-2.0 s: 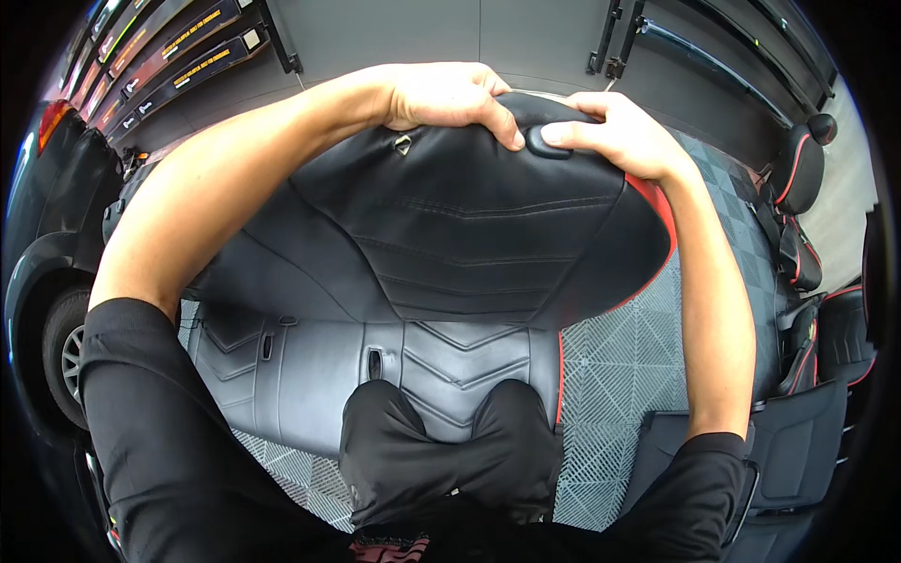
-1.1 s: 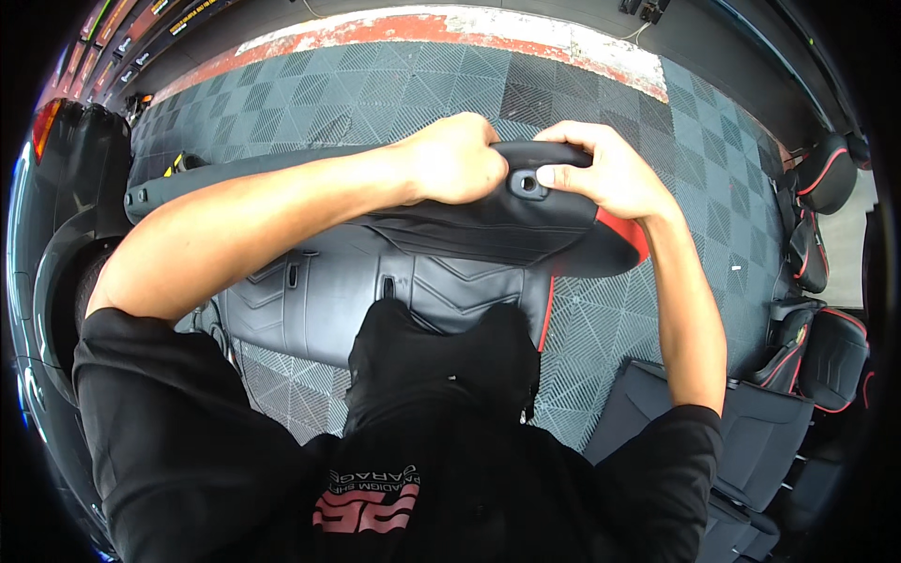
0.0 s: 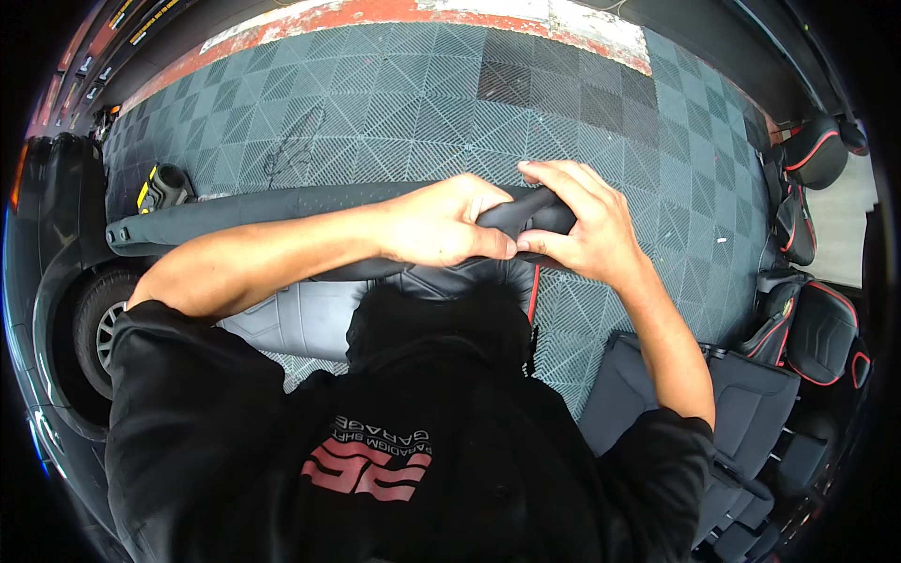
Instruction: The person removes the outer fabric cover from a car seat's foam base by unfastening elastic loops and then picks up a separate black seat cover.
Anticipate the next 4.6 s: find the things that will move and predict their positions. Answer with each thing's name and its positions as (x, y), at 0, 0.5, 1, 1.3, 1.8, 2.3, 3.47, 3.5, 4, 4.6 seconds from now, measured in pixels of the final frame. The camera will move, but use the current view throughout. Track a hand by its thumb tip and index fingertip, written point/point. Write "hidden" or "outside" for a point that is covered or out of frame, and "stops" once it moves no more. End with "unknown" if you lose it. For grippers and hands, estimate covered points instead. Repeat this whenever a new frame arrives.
dark fabric car seat backrest: (345, 200) (362, 219) (362, 219) (362, 219) (362, 219) (362, 219) (433, 219) (437, 213) (460, 198) (454, 185)
black leather seat cover with cream lining: (408, 258) (405, 251) (390, 273) (400, 280) (421, 268) (413, 335) (400, 310) (402, 310) (401, 316) (410, 317)
left hand: (507, 250)/(503, 250) (500, 251)/(498, 246) (510, 288)/(513, 257) (527, 306)/(526, 260) (523, 270)/(530, 250) (501, 378)/(505, 367) (445, 149)/(419, 92) (447, 136)/(420, 77) (432, 107)/(402, 61) (399, 120)/(359, 76)
right hand: (518, 247)/(527, 169) (556, 224)/(544, 199) (574, 249)/(561, 226) (585, 190)/(571, 191) (601, 230)/(625, 215) (608, 324)/(587, 310) (561, 298)/(563, 285) (562, 298)/(564, 285) (552, 223)/(561, 214) (539, 218)/(533, 212)

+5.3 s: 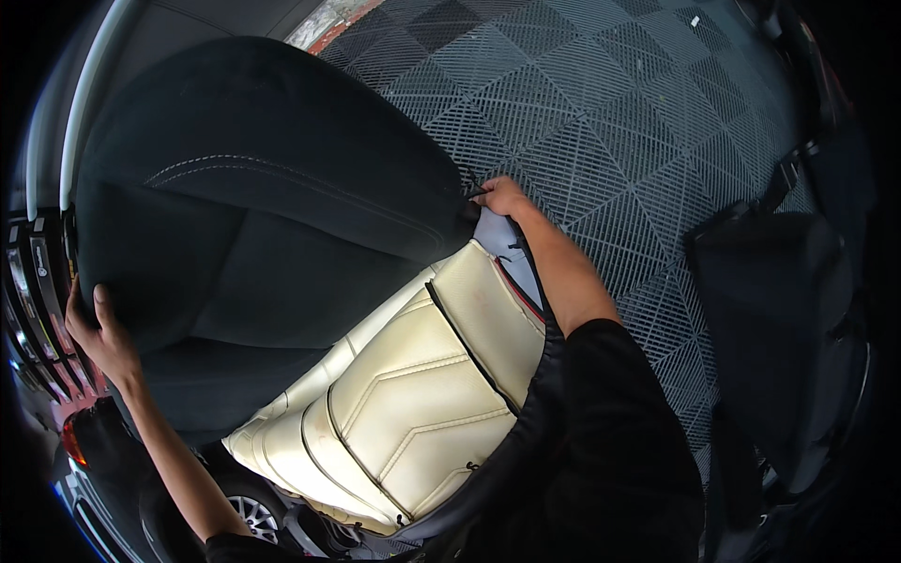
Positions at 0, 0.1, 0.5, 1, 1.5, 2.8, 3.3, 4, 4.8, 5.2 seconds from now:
dark fabric car seat backrest: (239, 260) (240, 256) (246, 260) (242, 251) (286, 256) (241, 321) (247, 348) (331, 409) (377, 371) (350, 342)
black leather seat cover with cream lining: (387, 401) (386, 402) (376, 398) (379, 390) (399, 404) (409, 412) (313, 273) stops
left hand: (96, 286)/(75, 275) (98, 278)/(78, 267) (97, 253)/(74, 250) (94, 225)/(74, 226) (198, 276)/(163, 270) (500, 507)/(474, 462) (200, 445)/(123, 437) (396, 516)/(383, 491) (528, 383)/(479, 369) (467, 306)/(458, 304)
right hand: (473, 202)/(478, 195) (481, 203)/(485, 199) (506, 232)/(507, 222) (475, 199)/(494, 199) (526, 242)/(532, 222) (195, 70)/(232, 40) (193, 160)/(222, 88) (609, 360)/(613, 318) (558, 304)/(574, 318) (538, 200)/(535, 202)

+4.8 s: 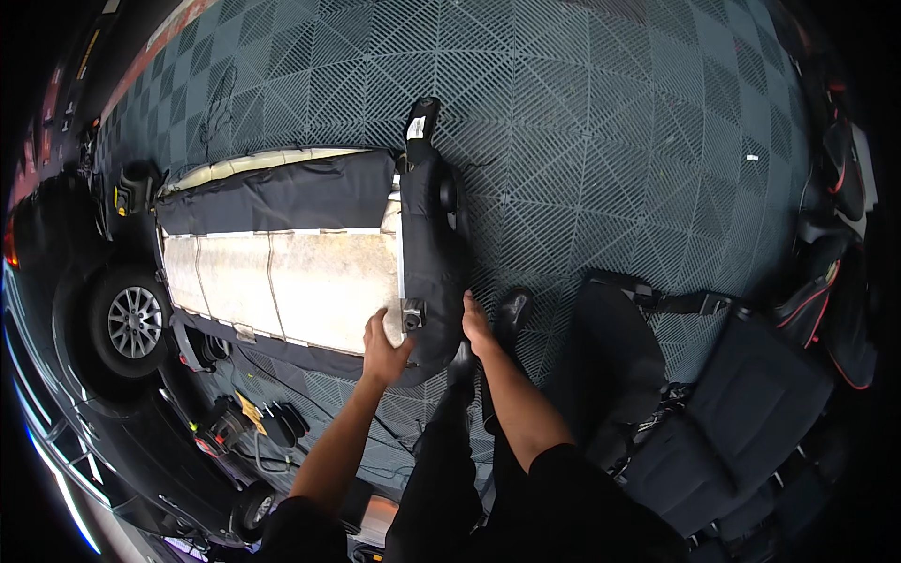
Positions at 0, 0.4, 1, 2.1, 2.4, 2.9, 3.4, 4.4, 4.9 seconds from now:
dark fabric car seat backrest: (303, 267) (292, 254) (279, 204) (313, 251) (306, 253) (290, 259) (295, 263) (301, 272) (269, 272)
black elastic cord: hidden hidden hidden (423, 180) (398, 167) (281, 128) (282, 136) (208, 166) (195, 179)
left hand: (410, 341)/(382, 309) (395, 270)/(390, 260) (430, 167)/(414, 170) (443, 156)/(419, 166) (447, 155)/(423, 163) (438, 144)/(420, 160) (441, 140)/(423, 162) (391, 130)/(392, 141) (172, 191)/(179, 203)
right hand: (466, 289)/(473, 298) (505, 210)/(502, 206) (441, 184)/(445, 187) (452, 177)/(436, 172) (421, 160)/(418, 156) (269, 122)/(279, 128) (264, 145)/(278, 146) (192, 177)/(198, 176) (191, 185)/(196, 181)

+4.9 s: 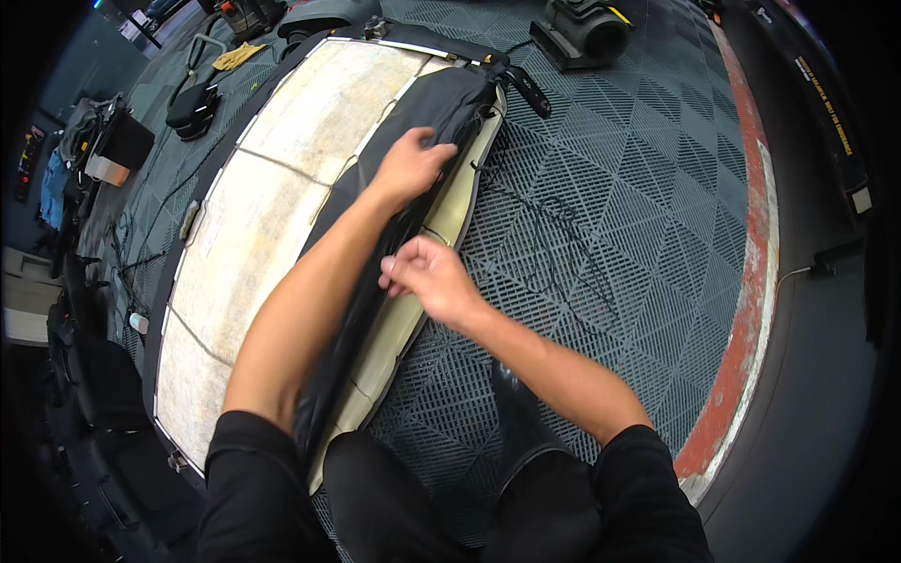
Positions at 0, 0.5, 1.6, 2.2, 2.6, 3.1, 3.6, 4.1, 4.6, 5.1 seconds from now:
black elastic cord: (394, 274) (480, 144) (510, 139) (493, 110) (496, 107) (503, 106) (505, 108) (504, 105) (511, 117) (507, 120)
left hand: (450, 150)/(433, 140) (467, 123)/(465, 122) (506, 135)/(498, 124) (496, 94)/(499, 106) (495, 91)/(500, 99) (502, 94)/(503, 105) (504, 96)/(505, 107) (507, 95)/(503, 105) (503, 112)/(499, 108) (502, 124)/(500, 108)
right hand: (386, 262)/(394, 268) (504, 117)/(503, 97) (521, 135)/(517, 138) (543, 111)/(545, 119) (532, 99)/(535, 98) (512, 107)/(513, 105) (511, 107)/(511, 110) (513, 104)/(511, 93) (522, 107)/(522, 109) (512, 119)/(510, 119)

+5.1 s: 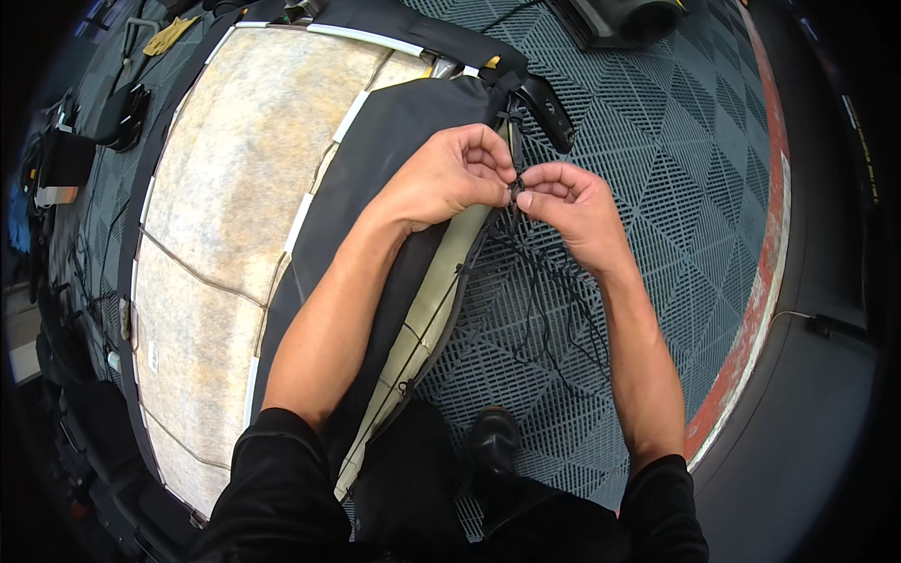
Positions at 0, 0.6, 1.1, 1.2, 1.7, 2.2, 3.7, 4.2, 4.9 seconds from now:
left hand: (508, 198)/(507, 166) (514, 189)/(510, 190) (511, 184)/(508, 191) (511, 185)/(506, 191) (506, 185)/(501, 185) (503, 181)/(498, 188) (506, 174)/(503, 190) (508, 178)/(501, 194) (502, 185)/(498, 187)

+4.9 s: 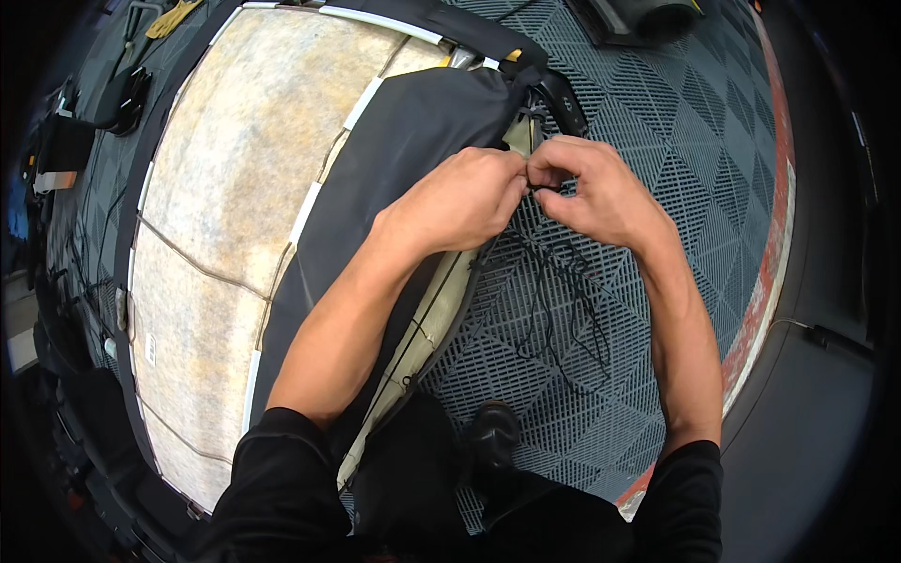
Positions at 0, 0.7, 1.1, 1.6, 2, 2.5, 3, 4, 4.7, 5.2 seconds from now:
black elastic cord: (531, 186) (522, 194) (540, 182) (534, 180) (530, 164) (533, 171) (524, 161) (530, 171) (538, 174) (536, 160)
left hand: (521, 181)/(515, 183) (518, 179)/(514, 184) (526, 185)/(520, 180) (525, 183)/(515, 175) (521, 173)/(512, 168) (526, 175)/(518, 167) (518, 166)/(514, 158) (526, 175)/(522, 171) (528, 180)/(521, 181) (527, 164)/(521, 186)
right hand: (544, 193)/(544, 176) (529, 201)/(529, 185) (564, 166)/(563, 169) (545, 181)/(540, 176) (535, 171)/(530, 157) (542, 173)/(543, 171) (535, 164)/(535, 151) (541, 176)/(545, 170) (548, 175)/(554, 163) (549, 153)/(540, 145)

